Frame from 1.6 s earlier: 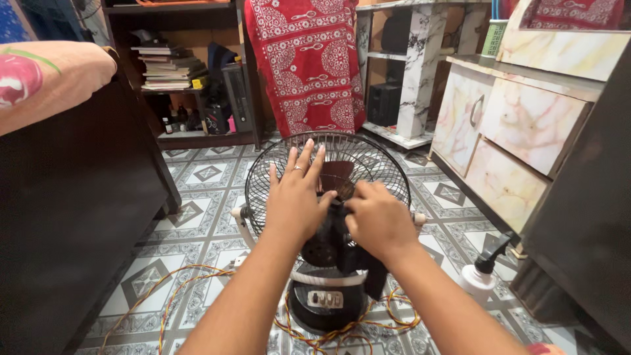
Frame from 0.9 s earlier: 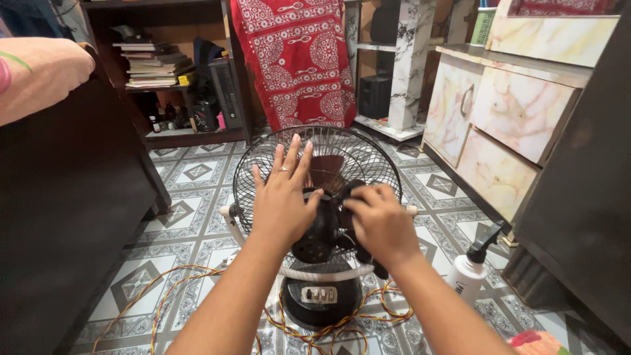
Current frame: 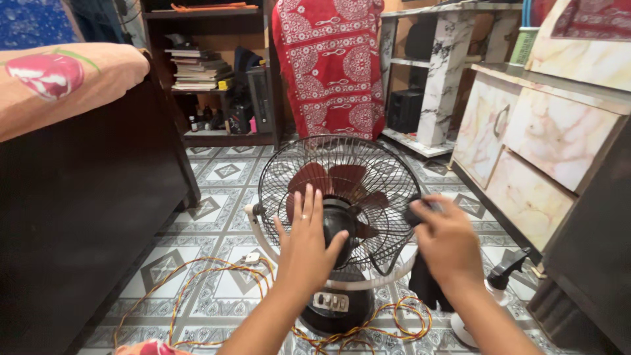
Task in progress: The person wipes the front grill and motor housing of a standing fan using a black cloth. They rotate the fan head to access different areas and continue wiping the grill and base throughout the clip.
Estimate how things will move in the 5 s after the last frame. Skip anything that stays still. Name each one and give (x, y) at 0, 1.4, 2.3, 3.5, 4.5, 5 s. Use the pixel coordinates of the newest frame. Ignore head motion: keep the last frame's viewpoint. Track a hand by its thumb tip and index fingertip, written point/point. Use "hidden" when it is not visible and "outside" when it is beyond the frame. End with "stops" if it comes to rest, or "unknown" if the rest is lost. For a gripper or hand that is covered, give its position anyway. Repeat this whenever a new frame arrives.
black fan with red blades: (338, 219) (341, 220) (323, 219) stops
black cloth: (422, 261) (426, 285) (375, 333) (351, 281) (302, 250) (291, 278)
left hand: (345, 233)/(314, 191) (348, 252)/(304, 221) (259, 239)/(241, 216) (308, 246)/(315, 234) (306, 236)/(290, 215) (298, 272)/(300, 247)
right hand: (424, 227)/(417, 208) (419, 250)/(425, 240) (357, 304)/(365, 284) (338, 249)/(342, 227) (353, 254)/(362, 215) (349, 256)/(361, 216)

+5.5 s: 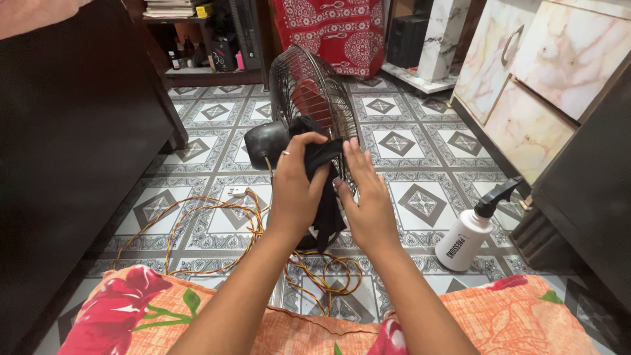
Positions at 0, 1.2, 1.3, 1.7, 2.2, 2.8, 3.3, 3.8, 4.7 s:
black cloth: (324, 187) (302, 202) (293, 189) (304, 164) (321, 153) (297, 220) (294, 220) (306, 227) (328, 227)
left hand: (326, 161)/(320, 140) (291, 172)/(283, 150) (290, 166)/(280, 142) (299, 164)/(298, 131) (321, 162)/(321, 125) (315, 198)/(303, 189) (304, 196)/(297, 198) (304, 187)/(301, 185) (337, 190)/(331, 189)
right hand: (336, 183)/(348, 144) (337, 182)/(351, 145) (338, 182)/(351, 146) (337, 182)/(348, 147) (338, 181)/(349, 147) (338, 181)/(349, 145) (339, 183)/(350, 147) (338, 188)/(350, 149) (347, 189)/(353, 156)

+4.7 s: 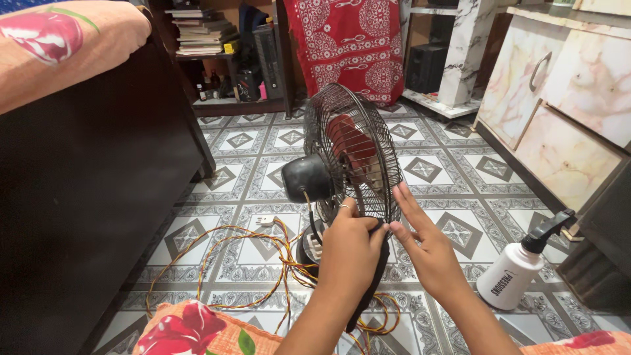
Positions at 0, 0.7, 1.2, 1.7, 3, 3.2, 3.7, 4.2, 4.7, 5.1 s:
black cloth: (376, 264) (347, 195) (338, 225) (332, 224) (405, 291) (387, 291) (389, 265) (362, 270) (376, 266) (376, 266)
left hand: (384, 225)/(376, 224) (353, 200)/(356, 178) (330, 210)/(330, 183) (329, 208)/(327, 194) (406, 217)/(408, 226) (394, 204)/(411, 214) (343, 197)/(348, 215) (371, 206)/(365, 220) (345, 194)/(347, 217) (326, 195)/(333, 211)
right hand: (394, 224)/(397, 189) (395, 223)/(393, 194) (397, 222)/(394, 195) (404, 211)/(397, 193) (428, 236)/(413, 214) (410, 256)/(406, 241) (439, 228)/(430, 228) (382, 243)/(389, 230) (405, 230)/(401, 230) (412, 243)/(413, 247)

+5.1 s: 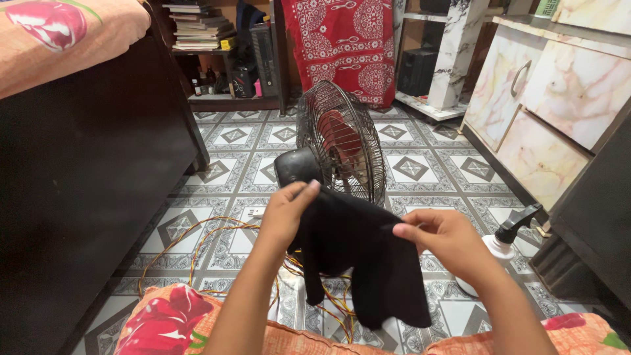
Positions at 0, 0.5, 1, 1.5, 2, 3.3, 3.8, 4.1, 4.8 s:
black cloth: (363, 251) (381, 246) (341, 219) (335, 232) (330, 209) (350, 210) (333, 218) (341, 214) (353, 218)
left hand: (318, 185)/(323, 201) (325, 212)/(322, 197) (297, 196)/(297, 183) (296, 198)/(297, 185) (301, 199)/(302, 190) (306, 203)/(307, 195) (299, 199)/(301, 191) (298, 200)/(300, 193) (300, 208)/(301, 202)
right hand: (397, 231)/(397, 235) (377, 212)/(375, 196) (337, 199)/(369, 160) (347, 227)/(330, 208) (333, 206)/(316, 172) (373, 179)/(374, 157) (346, 194)/(335, 173) (371, 189)/(363, 165) (377, 194)/(368, 180)

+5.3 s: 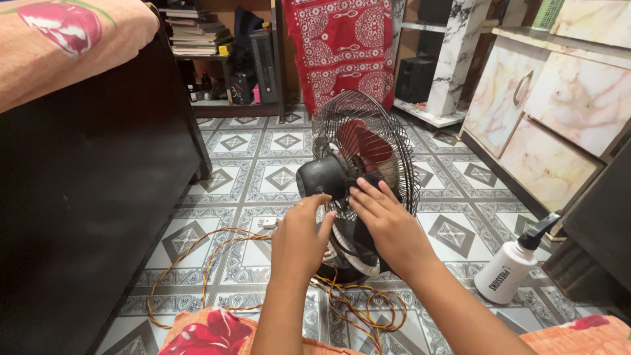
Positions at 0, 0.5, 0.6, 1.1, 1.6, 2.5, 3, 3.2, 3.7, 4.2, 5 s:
black cloth: (365, 229) (371, 242) (372, 243) (406, 255) (432, 278) (433, 250) (409, 272) (409, 271) (403, 275) (408, 270) (425, 283)
left hand: (333, 212)/(326, 198) (336, 218)/(332, 202) (339, 218)/(335, 201) (387, 219)/(384, 202) (420, 245)/(405, 232) (346, 204)/(346, 213) (351, 213)/(349, 220) (349, 212)/(349, 217) (354, 216)/(349, 220) (354, 217)/(349, 221) (365, 218)/(361, 214)
right hand: (370, 218)/(351, 196) (374, 223)/(354, 209) (386, 233)/(356, 223) (412, 214)/(422, 187) (432, 241)/(430, 217) (444, 209)/(442, 196) (422, 228)/(425, 215) (412, 228)/(410, 213) (412, 231)/(404, 210) (428, 234)/(421, 212) (429, 228)/(423, 218)

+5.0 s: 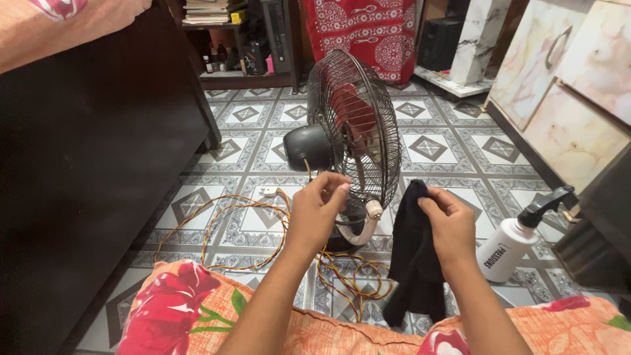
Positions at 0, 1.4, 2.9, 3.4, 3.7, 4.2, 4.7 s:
black cloth: (414, 256) (343, 257) (359, 218) (361, 227) (351, 227) (360, 232) (366, 227)
left hand: (348, 187)/(348, 184) (363, 233)/(353, 214) (359, 196)/(358, 183) (382, 198)/(379, 185) (351, 192)/(348, 186) (370, 203)/(375, 192) (375, 197)/(378, 192)
right hand: (422, 201)/(417, 191) (376, 192)/(379, 188) (396, 180)/(408, 148) stops

